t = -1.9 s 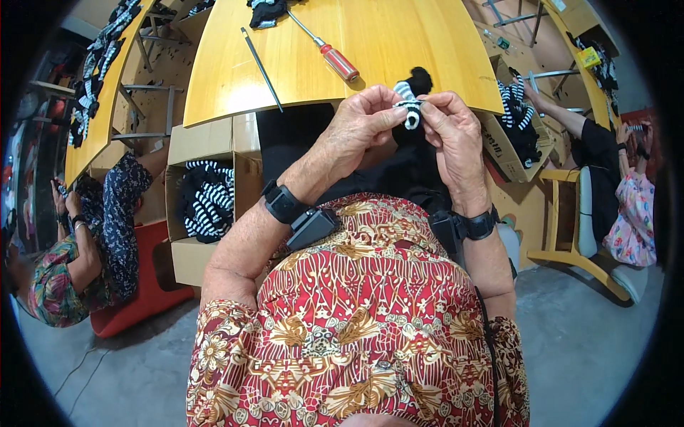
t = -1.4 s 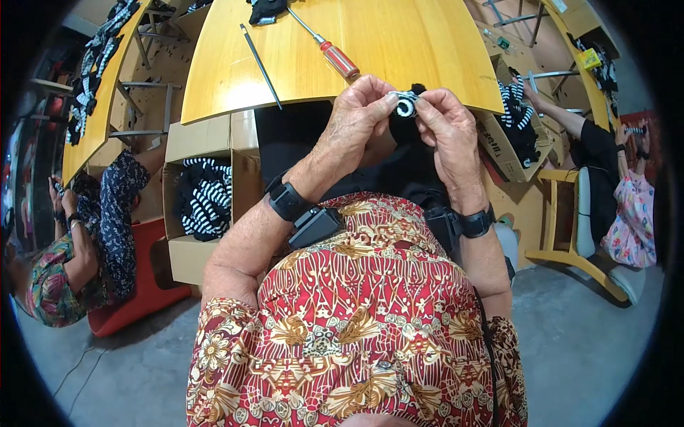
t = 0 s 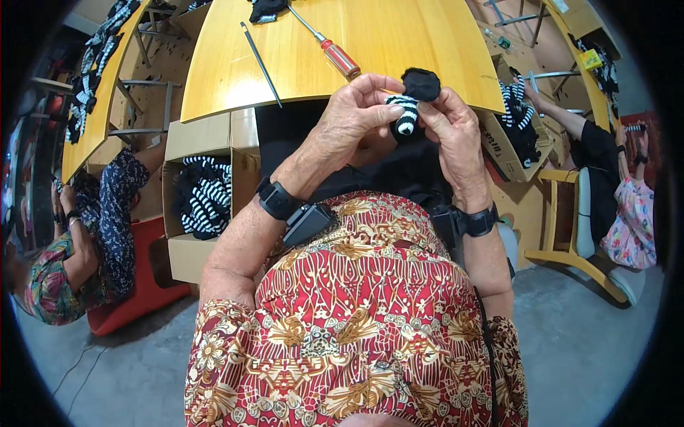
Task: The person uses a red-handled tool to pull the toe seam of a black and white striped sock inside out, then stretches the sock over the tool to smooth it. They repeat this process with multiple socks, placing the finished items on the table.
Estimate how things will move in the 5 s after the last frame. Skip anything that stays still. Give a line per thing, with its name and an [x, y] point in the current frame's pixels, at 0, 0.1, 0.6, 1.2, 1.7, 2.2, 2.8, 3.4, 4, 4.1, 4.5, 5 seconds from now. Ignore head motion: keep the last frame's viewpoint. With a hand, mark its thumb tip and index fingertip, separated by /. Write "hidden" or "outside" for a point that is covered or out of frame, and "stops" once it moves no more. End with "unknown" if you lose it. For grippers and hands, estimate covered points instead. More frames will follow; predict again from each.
black and white striped sock: [408, 105] [409, 101] [405, 85] [398, 84] [397, 90] [382, 78] [388, 77] [382, 75] [398, 91] [389, 91] [386, 85] [383, 89]
left hand: [401, 108]/[400, 96] [403, 106]/[399, 96] [397, 85]/[397, 83] [385, 76]/[392, 78] [390, 86]/[387, 84] [373, 67]/[370, 69] [365, 71]/[363, 69] [376, 75]/[369, 70] [387, 85]/[382, 80] [382, 84]/[376, 80] [376, 74]/[371, 69] [374, 77]/[371, 73]
right hand: [420, 102]/[422, 105] [418, 101]/[419, 103] [420, 89]/[419, 90] [409, 87]/[410, 92] [416, 84]/[416, 83] [396, 90]/[401, 88] [400, 85]/[400, 83] [402, 80]/[406, 82] [406, 74]/[406, 74] [404, 78]/[403, 79] [395, 68]/[395, 74] [398, 86]/[394, 84]

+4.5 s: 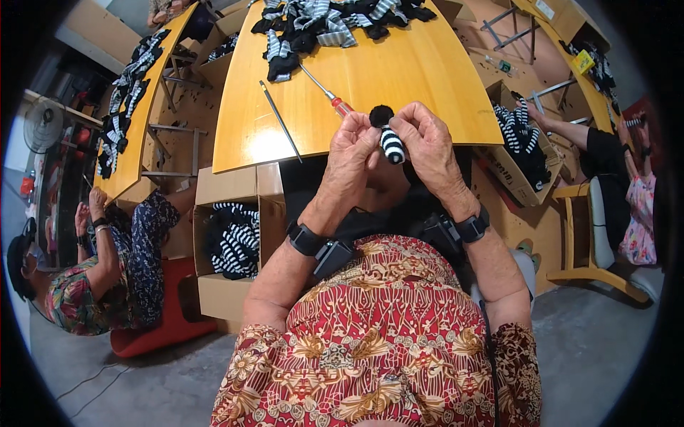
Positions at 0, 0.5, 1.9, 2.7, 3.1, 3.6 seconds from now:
black and white striped sock: [389, 137] [386, 142] [380, 146] [408, 143] [375, 143] [420, 129]
left hand: [380, 128]/[375, 124] [378, 131]/[375, 128] [375, 140]/[376, 138] [391, 144]/[386, 139] [373, 134]/[372, 133] [399, 123]/[399, 119]
right hand: [395, 121]/[396, 126] [398, 137]/[396, 136] [393, 140]/[394, 137] [413, 129]/[412, 133] [400, 137]/[402, 140] [423, 120]/[424, 122]

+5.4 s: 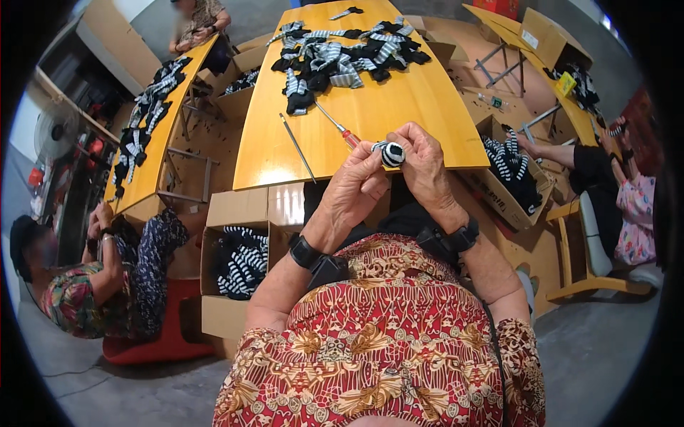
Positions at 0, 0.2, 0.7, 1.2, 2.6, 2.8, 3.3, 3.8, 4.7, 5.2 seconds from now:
black and white striped sock: [390, 153] [396, 157] [378, 149] [365, 149] [307, 153] [299, 150] [301, 141] [308, 113] [309, 85] [314, 96]
red-handled screwdriver: [345, 132] [345, 132] [345, 132] [345, 132] [352, 139] [380, 162] [383, 199] [382, 184] [394, 168] [392, 170]
left hand: [375, 152]/[378, 149] [374, 151]/[380, 151] [369, 143]/[375, 146] [364, 153]/[371, 139] [286, 137]/[300, 138] [278, 136]/[293, 134] [279, 127]/[295, 124] [288, 103]/[307, 95] [271, 76]/[321, 61] [281, 60]/[303, 46]
right hand: [392, 135]/[396, 147] [387, 136]/[392, 150] [381, 163]/[377, 138] [369, 164]/[369, 151] [360, 146]/[357, 136] [391, 175]/[381, 152] [400, 210]/[386, 185] [396, 196]/[385, 173] [405, 185]/[395, 158] [405, 184]/[393, 159]

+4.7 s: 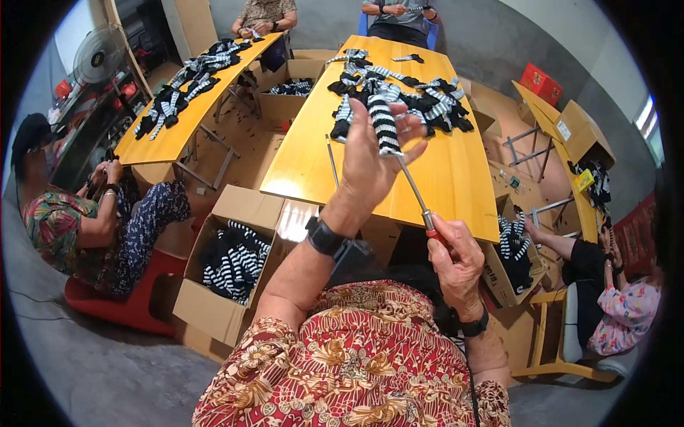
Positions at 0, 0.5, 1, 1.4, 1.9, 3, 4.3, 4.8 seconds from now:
black and white striped sock: [384, 125] [385, 137] [375, 123] [368, 129] [394, 130] [402, 172] stops
red-handled screwdriver: [430, 225] [427, 226] [424, 214] [424, 231] [427, 210] [423, 212] [434, 222] [443, 226]
left hand: [353, 102]/[401, 107] [372, 92]/[391, 87] [383, 113]/[401, 107] [343, 96]/[381, 92] [417, 134]/[438, 132] [386, 123]/[410, 124] [383, 123]/[409, 121] [369, 131]/[373, 130]
right hand: [434, 243]/[434, 217] [433, 242]/[432, 217] [430, 230]/[429, 206] [432, 246]/[430, 222] [432, 226]/[429, 205] [422, 226]/[421, 200] [427, 227]/[428, 210] [443, 234]/[447, 213]

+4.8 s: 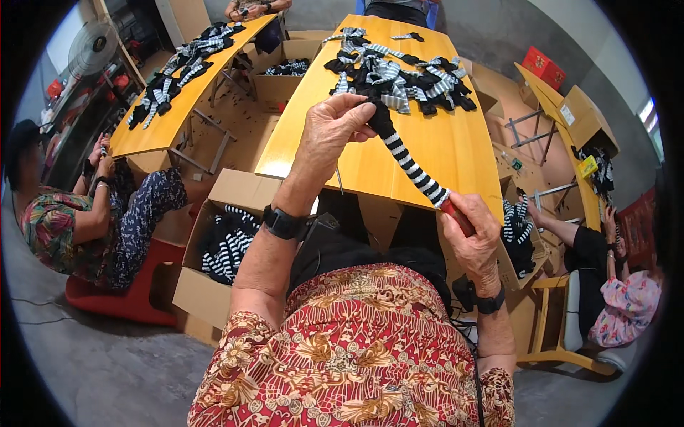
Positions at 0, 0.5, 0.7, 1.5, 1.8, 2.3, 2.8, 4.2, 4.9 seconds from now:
black and white striped sock: [399, 149] [404, 149] [403, 157] [399, 155] [397, 148] [409, 148] [408, 138] [402, 144] [397, 167]
red-handled screwdriver: [449, 208] [444, 216] [446, 219] [443, 215] [438, 215] [444, 213] [437, 200] [440, 201] [451, 232]
left hand: [369, 106]/[373, 106] [371, 108]/[369, 104] [373, 114]/[374, 109] [370, 109]/[368, 108] [365, 109]/[361, 107] [385, 111]/[379, 112] [386, 112]/[387, 115] [376, 104]/[382, 117] [360, 123]/[357, 120]
right hand: [448, 216]/[452, 194] [447, 230]/[450, 211] [448, 229]/[450, 211] [445, 225]/[448, 206] [443, 227]/[441, 210] [442, 221]/[447, 203] [443, 213]/[442, 193] [443, 209]/[441, 191] [466, 231]/[449, 216]

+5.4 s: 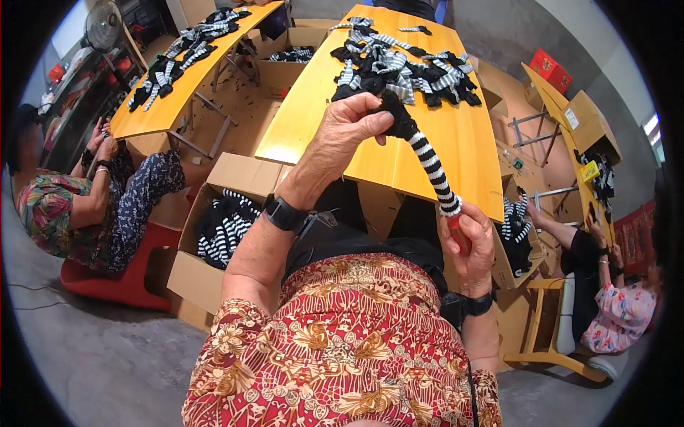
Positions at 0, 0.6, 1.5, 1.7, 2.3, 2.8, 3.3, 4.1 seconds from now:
black and white striped sock: [423, 151] [417, 151] [411, 142] [411, 144] [414, 134] [416, 132] [385, 144] [394, 140]
red-handled screwdriver: [454, 221] [450, 225] [451, 216] [462, 213] [447, 207] [448, 204] [431, 207] [435, 209]
left hand: [388, 117]/[392, 113] [376, 101]/[380, 98] [371, 97]/[380, 94] [376, 101]/[387, 99] [390, 99]/[391, 103] [386, 101]/[389, 97] [357, 95]/[368, 83] [370, 96]/[375, 88]
right hand: [468, 220]/[453, 201] [458, 231]/[450, 206] [453, 228]/[452, 199] [464, 223]/[459, 198] [443, 217]/[449, 193] [443, 218]/[453, 195] [433, 221]/[438, 196] [435, 220]/[440, 196]

